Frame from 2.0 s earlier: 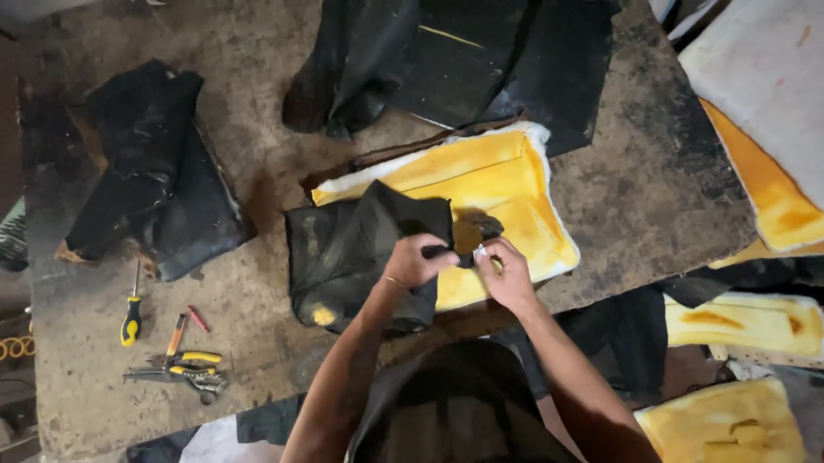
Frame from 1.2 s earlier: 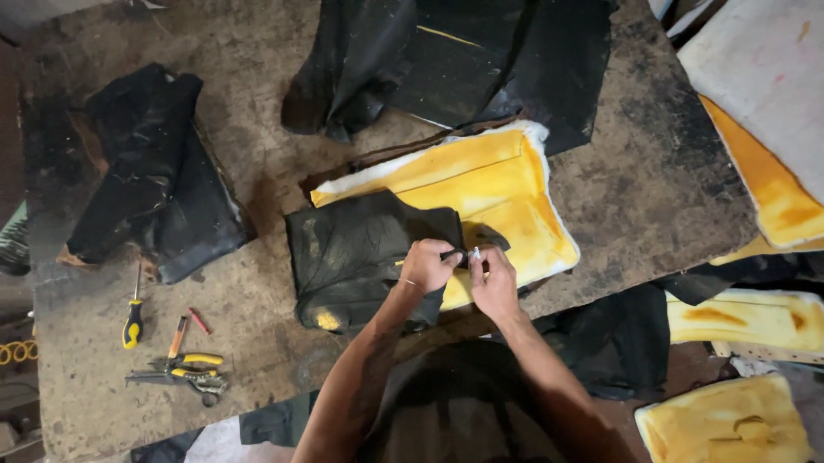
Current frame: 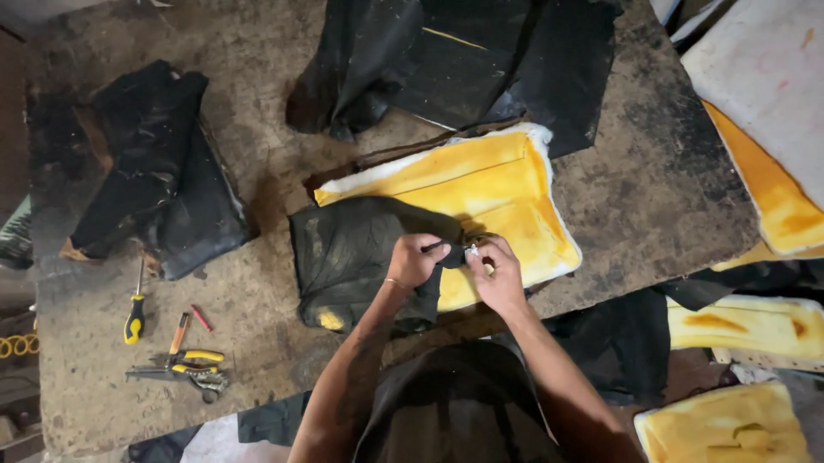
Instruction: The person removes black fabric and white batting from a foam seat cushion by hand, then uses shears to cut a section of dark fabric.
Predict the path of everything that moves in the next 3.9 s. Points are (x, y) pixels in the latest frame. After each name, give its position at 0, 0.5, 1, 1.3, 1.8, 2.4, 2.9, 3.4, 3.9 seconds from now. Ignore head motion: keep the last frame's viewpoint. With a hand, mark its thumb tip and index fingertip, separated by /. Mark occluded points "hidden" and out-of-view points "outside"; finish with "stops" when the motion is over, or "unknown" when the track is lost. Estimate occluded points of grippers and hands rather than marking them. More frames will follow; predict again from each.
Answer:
black leather panel with yellow mark: (366, 261) (364, 264) (362, 264) (367, 243) (361, 258) stops
black leather strip with brown backing and red stitching: (466, 248) (454, 245) (463, 259) (504, 225) (489, 272) (479, 264) (486, 256) (482, 250) (480, 252)
small white-wrapped blade: (471, 251) (460, 257) (490, 259) (493, 264) (497, 271) (475, 266) (473, 260) (473, 256) (468, 254)
left hand: (447, 248)/(446, 245) (432, 238)/(427, 237) (441, 254)/(436, 239) (443, 241)/(452, 233) (459, 272)/(460, 268) (463, 262)/(456, 257) (462, 258)/(451, 253) (452, 257)/(448, 258) (445, 251)/(441, 249)
right hand: (472, 254)/(475, 259) (459, 258)/(463, 262) (491, 266)/(488, 267) (514, 242)/(518, 236) (497, 277)/(499, 272) (476, 262)/(474, 271) (475, 259)/(473, 266) (475, 258)/(475, 266) (467, 258)/(469, 263)

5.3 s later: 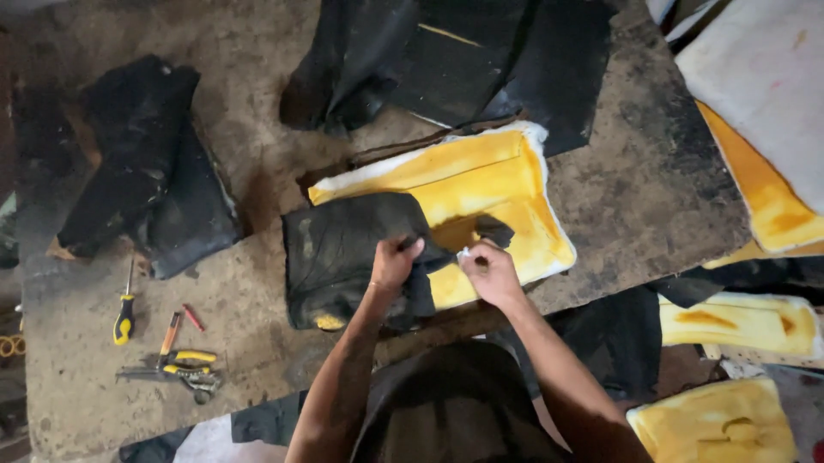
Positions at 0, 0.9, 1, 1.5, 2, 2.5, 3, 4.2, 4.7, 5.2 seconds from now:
black leather strip with brown backing and red stitching: (479, 235) (478, 249) (473, 254) (470, 251) (462, 249) (497, 238) (495, 233) (478, 228) (462, 239) (458, 238)
small white-wrapped blade: (463, 255) (470, 254) (472, 254) (465, 250) (485, 251) (466, 269) (472, 246) (469, 244) (481, 229) (471, 226)
left hand: (422, 242)/(418, 242) (449, 258)/(452, 255) (441, 253)/(443, 250) (442, 252)/(442, 250) (450, 263)/(444, 242) (455, 274)/(461, 258) (461, 250)/(461, 244) (457, 233)/(450, 240) (444, 229)/(438, 234) (451, 231)/(447, 230)
right hand: (461, 261)/(465, 262) (468, 256)/(465, 261) (464, 256)/(465, 263) (464, 255)/(464, 258) (485, 254)/(490, 258) (462, 265)/(464, 270) (470, 248)/(473, 255) (469, 243)/(471, 252) (480, 229)/(480, 238) (472, 230)/(473, 236)

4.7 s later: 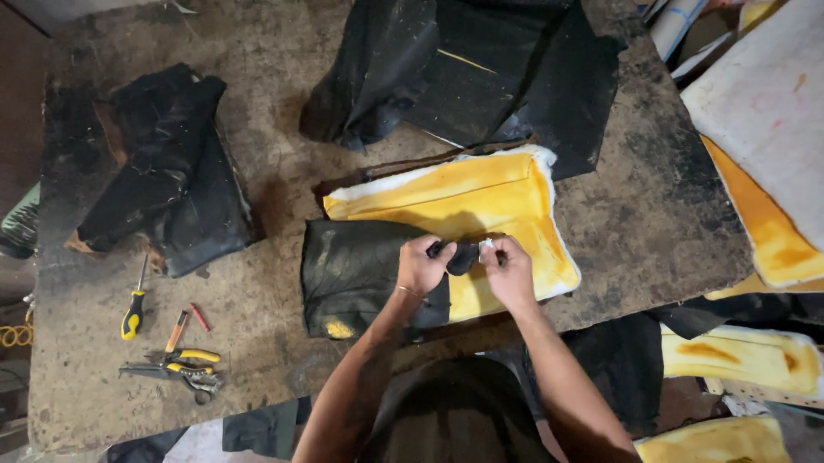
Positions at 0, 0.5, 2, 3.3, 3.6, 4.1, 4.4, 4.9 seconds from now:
black leather strip with brown backing and red stitching: (467, 255) (464, 253) (483, 242) (470, 237) (463, 236) (477, 227) stops
small white-wrapped blade: (487, 246) (477, 242) (468, 247) (466, 256) (476, 246) (473, 246) (470, 247) (486, 235)
left hand: (451, 245)/(444, 249) (457, 246)/(453, 245) (455, 249)/(456, 249) (457, 249)/(455, 248) (458, 252)/(458, 249) (456, 246)/(458, 246) (454, 248)/(456, 248) (456, 261)/(450, 242)
right hand: (486, 245)/(485, 254) (478, 246)/(479, 252) (469, 249)/(472, 257) (467, 250)/(464, 261) (478, 242)/(478, 251) (471, 248)/(472, 259) (468, 248)/(469, 259) (483, 238)/(486, 244)

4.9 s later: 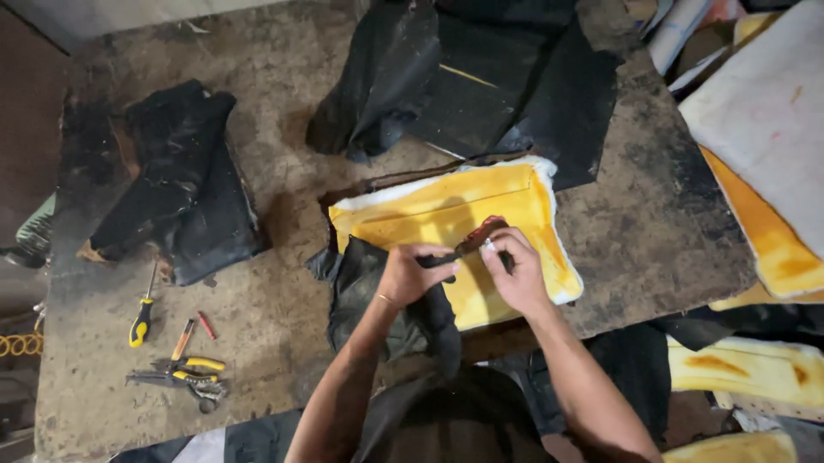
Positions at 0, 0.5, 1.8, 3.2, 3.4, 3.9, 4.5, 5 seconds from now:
black leather panel with yellow mark: (385, 301) (390, 299) (390, 301) (419, 280) (418, 280) (426, 284) (409, 288) (435, 281)
black leather strip with brown backing and red stitching: (478, 237) (461, 245) (466, 242) (496, 218) (494, 218) (520, 174) (466, 268) (474, 274)
small white-wrapped blade: (488, 244) (472, 257) (459, 259) (522, 269) (516, 260) (509, 279) (500, 302) (525, 293)
left hand: (459, 270)/(453, 251) (460, 256)/(455, 252) (448, 254)/(448, 254) (325, 328)/(311, 337) (333, 326)/(321, 334) (328, 305)/(324, 329) (347, 347)/(341, 345) (390, 308)/(378, 267)
right hand: (486, 247)/(489, 253) (471, 250)/(471, 264) (462, 260)/(458, 269) (519, 271)/(523, 270) (516, 262)/(516, 259) (521, 214)/(520, 214) (497, 297)/(499, 297) (522, 291)/(523, 289)

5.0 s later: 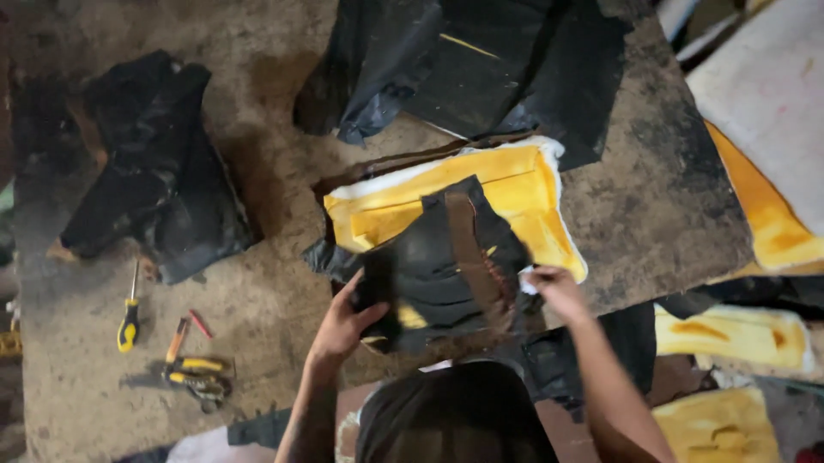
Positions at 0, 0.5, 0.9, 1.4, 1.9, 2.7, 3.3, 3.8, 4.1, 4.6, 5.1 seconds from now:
black leather panel with yellow mark: (438, 273) (625, 185) (642, 219) (615, 220) stops
black leather strip with brown backing and red stitching: (475, 261) (670, 185) (683, 200) (673, 210) stops
plain black leather strip: (328, 260) (328, 260) (328, 260) (328, 260) (373, 291) (654, 193) (625, 208) stops
yellow foam pad with white batting: (492, 199) (492, 199) (492, 199) (492, 199) (492, 199) (492, 199) (492, 199) (439, 230) (385, 252) (345, 283) (331, 271)
small white-wrapped blade: (528, 279) (751, 202) (731, 229) (571, 270) (413, 314) (692, 232) (565, 223) (551, 262) (529, 269) (485, 272) (503, 271)
left hand: (398, 310)/(381, 266) (580, 232)/(574, 179) (587, 278)/(569, 263) (457, 273)/(449, 269) (362, 276)/(352, 282) (613, 178)/(605, 174) (387, 294)/(366, 294) (366, 303)/(352, 305) (330, 324)/(311, 328) (291, 344)/(283, 346) (293, 326)/(295, 292)
right hand: (525, 278)/(526, 275) (744, 200)/(752, 199) (727, 233)/(735, 228) (564, 269)/(568, 273) (406, 311)/(412, 312) (686, 231)/(689, 233) (563, 231)/(565, 220) (544, 256)/(553, 263) (527, 268)/(530, 267) (480, 275)/(487, 272) (501, 279)/(501, 281)

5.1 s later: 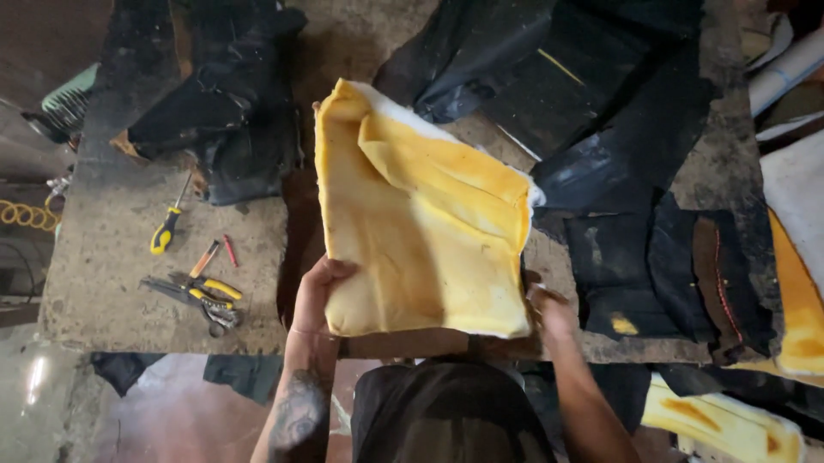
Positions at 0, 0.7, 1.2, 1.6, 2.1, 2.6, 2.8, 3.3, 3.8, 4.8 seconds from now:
yellow foam pad with white batting: (422, 225) (521, 198) (695, 220) (672, 255) (679, 253) stops
brown rectangular leather panel: (303, 251) (303, 251) (303, 251) (346, 267) (384, 258) (409, 264) (404, 262) (382, 252) (416, 269) (413, 269)
small white-wrapped blade: (534, 288) (664, 307) (764, 321) (739, 281) (515, 327) (537, 331) (554, 315) (710, 218) (543, 255) (591, 278)
left hand: (359, 269)/(364, 239) (518, 277)/(535, 197) (676, 266)/(693, 214) (487, 303)/(485, 289) (306, 339)/(288, 352) (305, 362)/(306, 344) (281, 338)/(265, 331) (133, 243)/(112, 204) (297, 251)/(285, 239) (299, 342)/(276, 344)
right hand: (530, 295)/(529, 296) (608, 306)/(598, 305) (762, 320)/(750, 313) (741, 286)/(741, 283) (513, 325)/(515, 329) (535, 320)/(535, 324) (555, 310)/(558, 313) (719, 207)/(718, 209) (536, 254)/(544, 266) (596, 273)/(603, 279)

